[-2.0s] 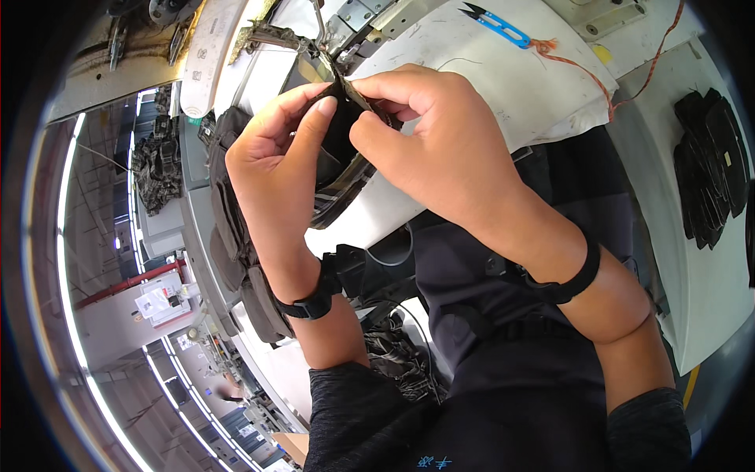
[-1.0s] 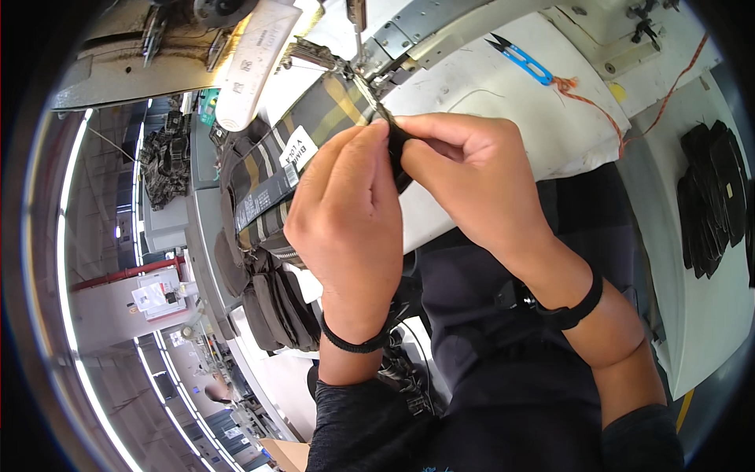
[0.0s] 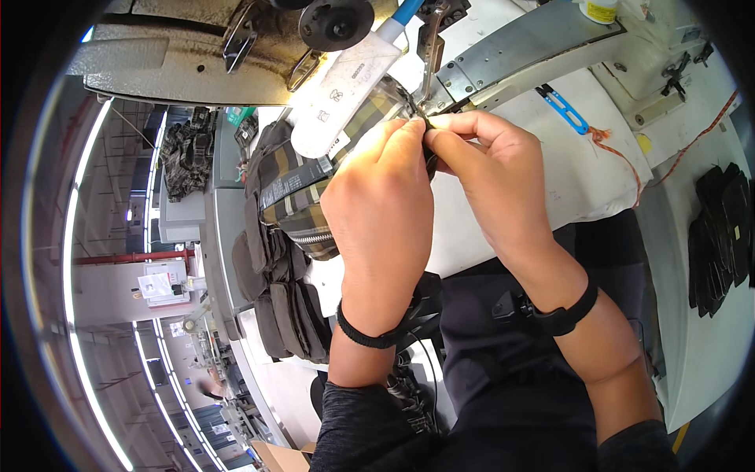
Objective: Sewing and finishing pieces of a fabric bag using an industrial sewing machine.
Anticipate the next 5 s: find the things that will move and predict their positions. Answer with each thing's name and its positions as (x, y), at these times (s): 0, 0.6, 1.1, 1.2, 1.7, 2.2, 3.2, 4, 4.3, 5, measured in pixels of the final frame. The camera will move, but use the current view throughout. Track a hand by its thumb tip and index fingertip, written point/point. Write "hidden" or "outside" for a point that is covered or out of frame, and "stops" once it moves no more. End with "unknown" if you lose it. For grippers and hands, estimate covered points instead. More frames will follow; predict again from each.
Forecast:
olive plaid fabric bag with black lining: (324, 171) (386, 179) (378, 194) (376, 194) (409, 192) (401, 188) (389, 187) (336, 148) (330, 145) (398, 164)
left hand: (413, 142)/(414, 128) (379, 121)/(383, 106) (379, 140)/(403, 122) (385, 142)/(410, 123) (405, 143)/(408, 127) (421, 143)/(415, 127) (467, 233)/(470, 201) (424, 142)/(424, 122) (413, 166)/(410, 135) (397, 137)/(394, 93)
right hand: (435, 136)/(425, 134) (417, 145)/(430, 129) (451, 179)/(438, 144) (451, 178)/(436, 142) (451, 156)/(438, 131) (445, 156)/(430, 139) (490, 226)/(470, 196) (440, 148)/(436, 137) (432, 140)/(429, 134) (425, 178)/(440, 136)

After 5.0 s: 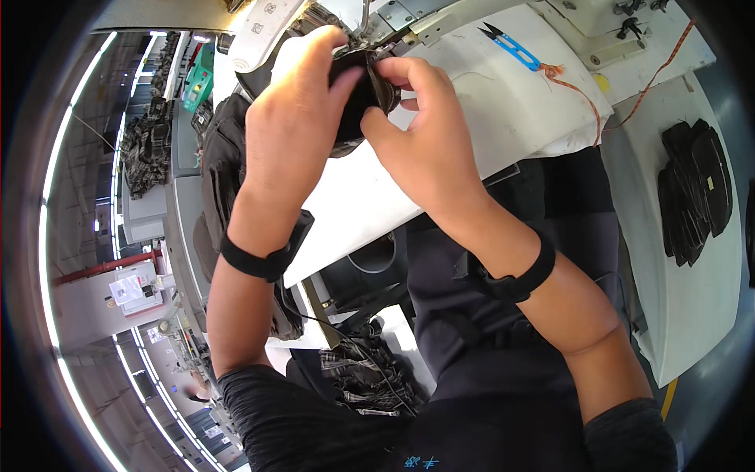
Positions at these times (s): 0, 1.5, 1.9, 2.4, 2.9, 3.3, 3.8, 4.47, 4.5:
olive plaid fabric bag with black lining: (342, 104) (336, 100) (330, 102) (339, 103) (330, 112) (341, 117) (325, 125) (305, 110) (305, 112)
left hand: (341, 79)/(337, 35) (325, 84)/(341, 58) (318, 81)/(346, 57) (341, 74)/(350, 57) (348, 83)/(348, 62) (342, 93)/(347, 66) (320, 74)/(332, 69) (336, 86)/(339, 70) (339, 87)/(342, 71)
right hand: (371, 117)/(385, 75) (369, 79)/(367, 68) (378, 101)/(378, 88) (378, 88)/(378, 77) (371, 91)/(371, 79) (375, 112)/(372, 88) (378, 100)/(369, 95) (371, 109)/(360, 89) (371, 109)/(357, 87)

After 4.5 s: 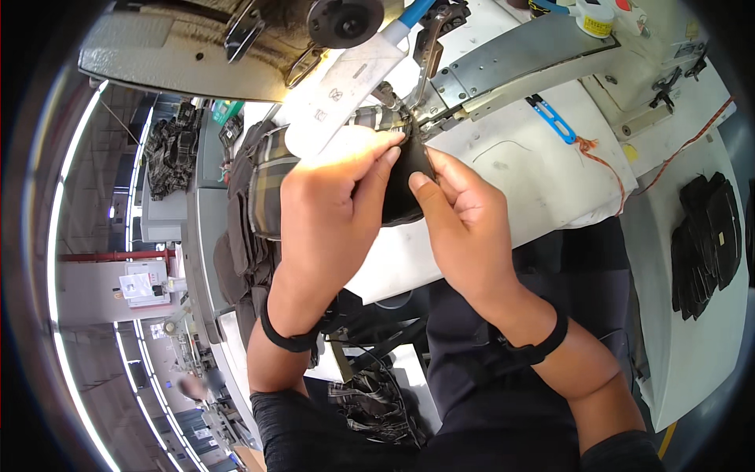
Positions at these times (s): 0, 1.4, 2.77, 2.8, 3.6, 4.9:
olive plaid fabric bag with black lining: (352, 175) (370, 181) (392, 171) (392, 171) (378, 156) (391, 227)
left hand: (388, 156)/(391, 138) (406, 170)/(405, 149) (406, 173)/(418, 158) (404, 172)/(414, 158) (385, 145)/(394, 124) (398, 146)/(397, 126)
right hand: (416, 179)/(403, 152) (425, 167)/(412, 145) (442, 185)/(438, 162) (441, 183)/(437, 160) (412, 142)/(412, 139) (422, 149)/(446, 168)

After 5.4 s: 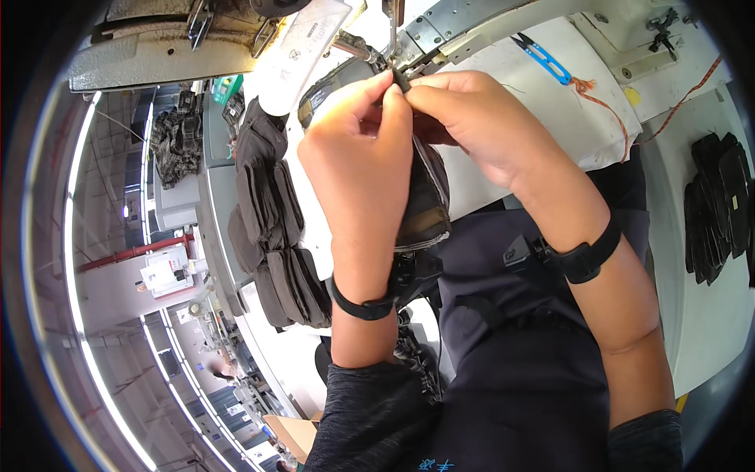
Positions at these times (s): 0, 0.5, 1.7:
olive plaid fabric bag with black lining: (395, 159) (370, 151) (382, 162)
left hand: (392, 91)/(385, 80) (362, 192)/(348, 163) (362, 231)/(334, 201)
right hand: (405, 99)/(413, 125) (405, 98)/(381, 100) (418, 150)/(403, 138)

